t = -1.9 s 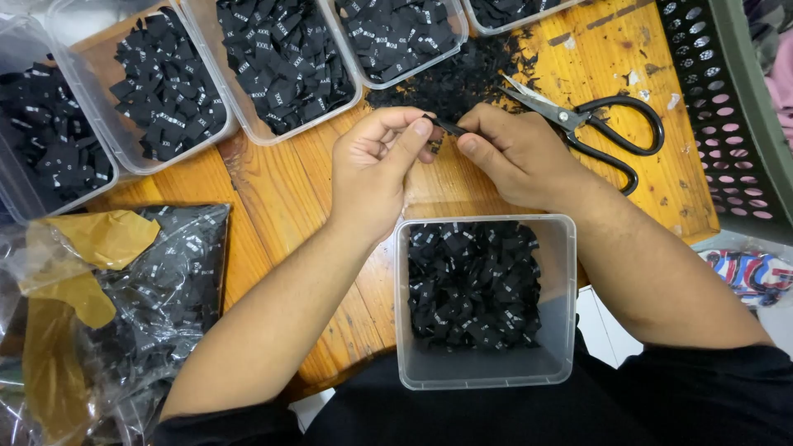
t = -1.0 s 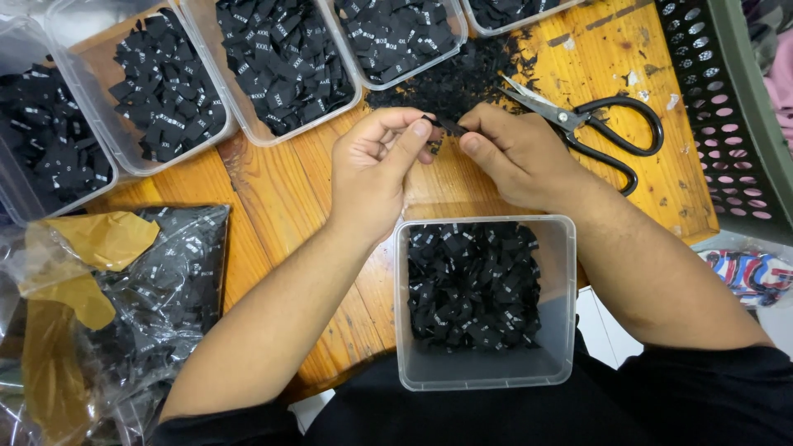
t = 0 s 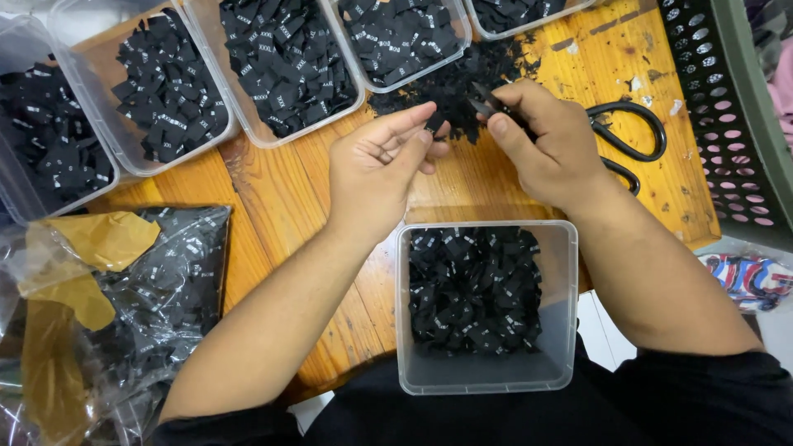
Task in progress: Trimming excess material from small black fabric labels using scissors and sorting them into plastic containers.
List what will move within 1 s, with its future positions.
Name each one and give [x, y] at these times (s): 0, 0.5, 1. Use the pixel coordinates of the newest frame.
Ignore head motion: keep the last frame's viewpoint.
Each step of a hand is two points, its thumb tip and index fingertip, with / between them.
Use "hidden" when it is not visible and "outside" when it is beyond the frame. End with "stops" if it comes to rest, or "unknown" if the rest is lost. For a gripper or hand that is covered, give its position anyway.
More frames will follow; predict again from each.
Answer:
left hand: [428, 134]/[433, 108] [424, 133]/[430, 113] [203, 75]/[194, 74]
right hand: [495, 118]/[487, 113] [497, 113]/[497, 95] [494, 115]/[503, 96]

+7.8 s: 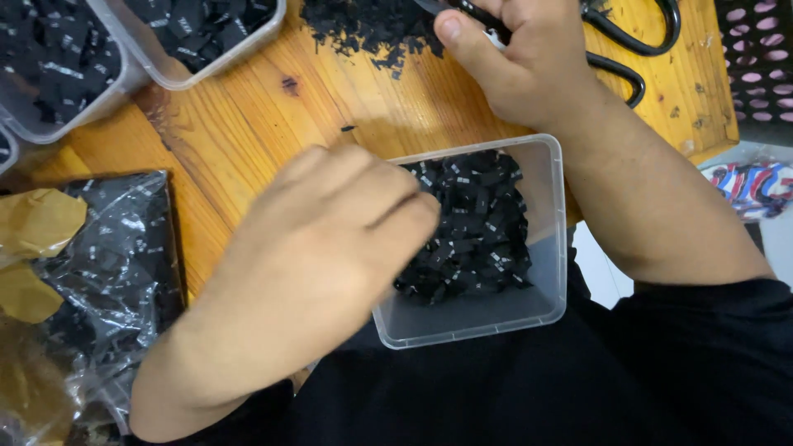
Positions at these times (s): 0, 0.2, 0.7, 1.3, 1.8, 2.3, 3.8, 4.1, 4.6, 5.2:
small black thread snips: [477, 15] [478, 16] [482, 10] [485, 17] [489, 21] outside [439, 144] [426, 172] [421, 165] [428, 141]
clear square plastic container of black labels: [468, 242] [468, 242] [399, 235] [355, 250] stops
small black fabric label: hidden hidden hidden hidden hidden hidden hidden [373, 191] [367, 185] [383, 163]
left hand: [404, 226]/[410, 220] [387, 194]/[375, 165] [287, 152]/[302, 166] [316, 208]/[334, 225] [280, 159]/[270, 180] [254, 145]/[267, 166] [322, 226]/[346, 210] [371, 207]/[382, 199] [342, 192]/[369, 196] [352, 204]/[355, 196]
right hand: [452, 16]/[504, 39] [452, 22]/[462, 1] [462, 19]/outside [467, 18]/outside [474, 28]/outside outside/[465, 10] [395, 203]/[380, 149] [384, 205]/[386, 194] [381, 193]/[386, 180] [391, 176]/[390, 173]

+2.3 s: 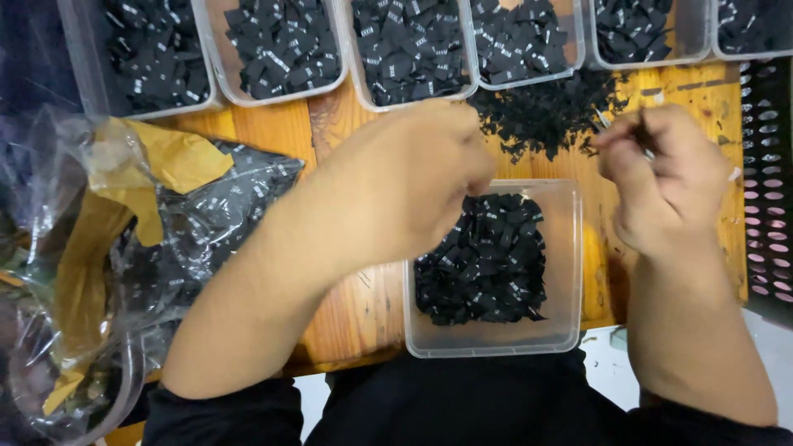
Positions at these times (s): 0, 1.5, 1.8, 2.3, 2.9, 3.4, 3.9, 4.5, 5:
small black thread snips: [642, 136] [576, 222] [569, 238] [563, 231] [579, 216] [582, 209] [581, 206] [590, 204] [590, 173]
small black fabric label: hidden hidden [521, 238] [512, 232] [536, 220] [534, 210] [535, 208] [541, 196] [526, 147]
small black fabric label: hidden hidden [502, 232] [490, 224] [492, 226] [472, 224] [481, 259] [471, 202] [461, 152]
left hand: [445, 172]/[450, 190] [517, 247]/[517, 243] [517, 249]/[521, 246] [493, 230]/[506, 241] [496, 242]/[504, 236] [459, 185]/[497, 226] [465, 282]/[528, 174] [500, 231]/[534, 209] [527, 152]/[515, 159]
right hand: [622, 136]/[608, 140] [526, 253]/[526, 209] [531, 251]/[527, 243] [525, 241]/[526, 233] [542, 231]/[536, 229] [542, 216]/[539, 221] [539, 213]/[539, 217] [550, 206]/[547, 215] [541, 184]/[531, 171]

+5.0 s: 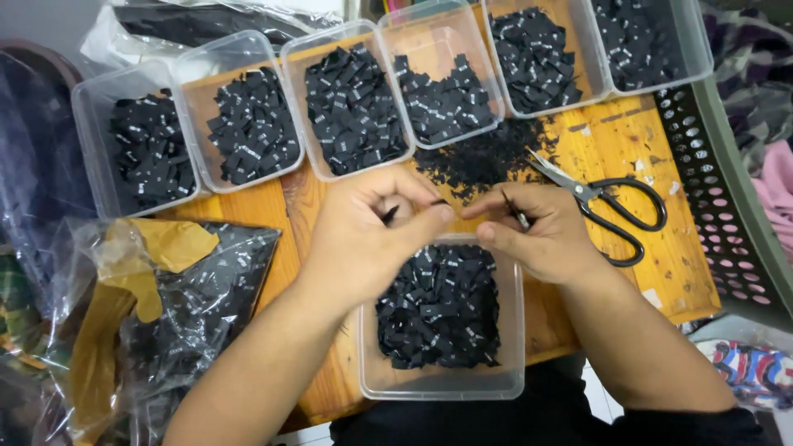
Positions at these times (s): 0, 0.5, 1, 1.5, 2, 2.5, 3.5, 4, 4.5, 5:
small black thread snips: [517, 213] [487, 186] [473, 191] [459, 189] [458, 187] [457, 186] [459, 186] [456, 188] [457, 187] [465, 188]
small black fabric label: [441, 203] [443, 187] [438, 170] [439, 170] [439, 170] [440, 171] [442, 170] [442, 174] stops
small black fabric label: [389, 214] [386, 192] [385, 179] [389, 183] stops
left hand: [445, 207]/[432, 214] [441, 193]/[441, 186] [434, 174]/[438, 166] [438, 174]/[439, 164] [440, 173]/[440, 161] [440, 177]/[440, 165] stops
right hand: [476, 228]/[469, 216] [486, 198]/[460, 197] [482, 187]/[461, 196] [465, 197]/[458, 205] [464, 196]/[457, 207] [464, 191]/[456, 206] [471, 189]/[463, 207] [466, 194]/[458, 208] [466, 191]/[458, 208] [474, 189]/[464, 207]

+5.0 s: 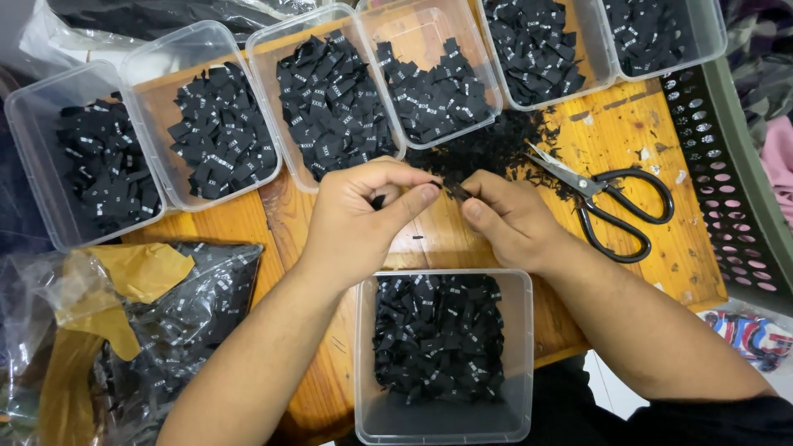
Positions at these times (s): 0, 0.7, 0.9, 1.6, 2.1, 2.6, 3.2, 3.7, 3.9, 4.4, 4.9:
small black thread snips: [460, 193] [453, 195] [452, 194] [485, 194] [486, 186] [480, 201] [493, 184] [480, 204] [488, 201] [454, 193] [454, 194]
small black fabric label: [440, 186] [441, 188] [440, 188] [442, 190] [444, 195] [447, 222] [452, 200] [446, 214] [444, 201] [435, 176] [439, 180]
left hand: [435, 191]/[436, 179] [440, 193]/[439, 186] [439, 192]/[438, 186] [437, 190]/[440, 167] [436, 187]/[437, 148] [438, 215]/[445, 200] [437, 200]/[440, 188] [440, 217]/[447, 207] [435, 207]/[440, 196] [431, 180]/[432, 169] [434, 190]/[435, 178]
right hand: [470, 195]/[460, 213] [461, 197]/[453, 213] [462, 198]/[453, 213] [451, 210]/[452, 195] [451, 201]/[450, 195] [453, 221]/[453, 216] [459, 208]/[460, 199] [452, 218]/[457, 212] [462, 202]/[454, 201] [460, 198]/[448, 216] [460, 195]/[448, 214]

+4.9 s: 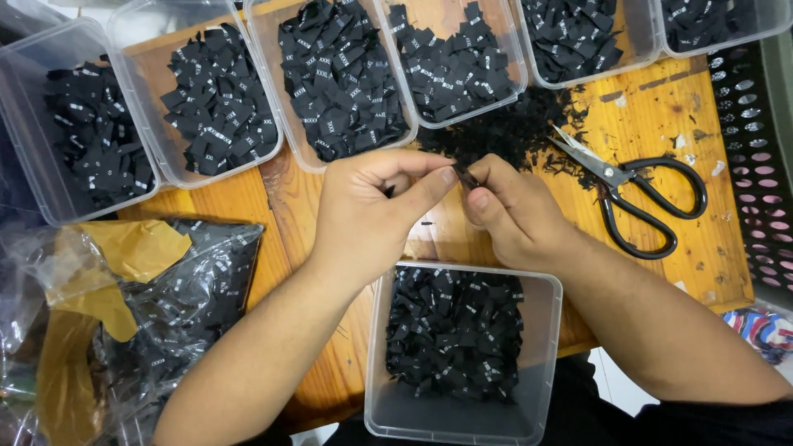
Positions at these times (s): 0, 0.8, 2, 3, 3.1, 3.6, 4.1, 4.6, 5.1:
small black thread snips: [470, 180] [467, 180] [506, 157] [519, 146] [519, 146] [509, 189] [494, 199] [527, 184] [512, 180]
small black fabric label: [389, 191] [388, 193] [377, 184] hidden hidden [413, 211] [430, 213] [472, 178] [466, 199]
left hand: [449, 176]/[451, 163] [451, 176]/[450, 162] [438, 167]/[442, 149] [345, 119]/[353, 89] [335, 108]/[340, 78] [346, 144]/[457, 89] [417, 138]/[486, 135] [458, 187]/[464, 171] [465, 190]/[477, 184]
right hand: [476, 182]/[462, 201] [473, 181]/[463, 199] [515, 165]/[491, 181] [525, 160]/[512, 174] [523, 162]/[510, 175] [467, 201]/[472, 180] [462, 201]/[457, 190] [485, 180]/[479, 160] [477, 197]/[478, 190]

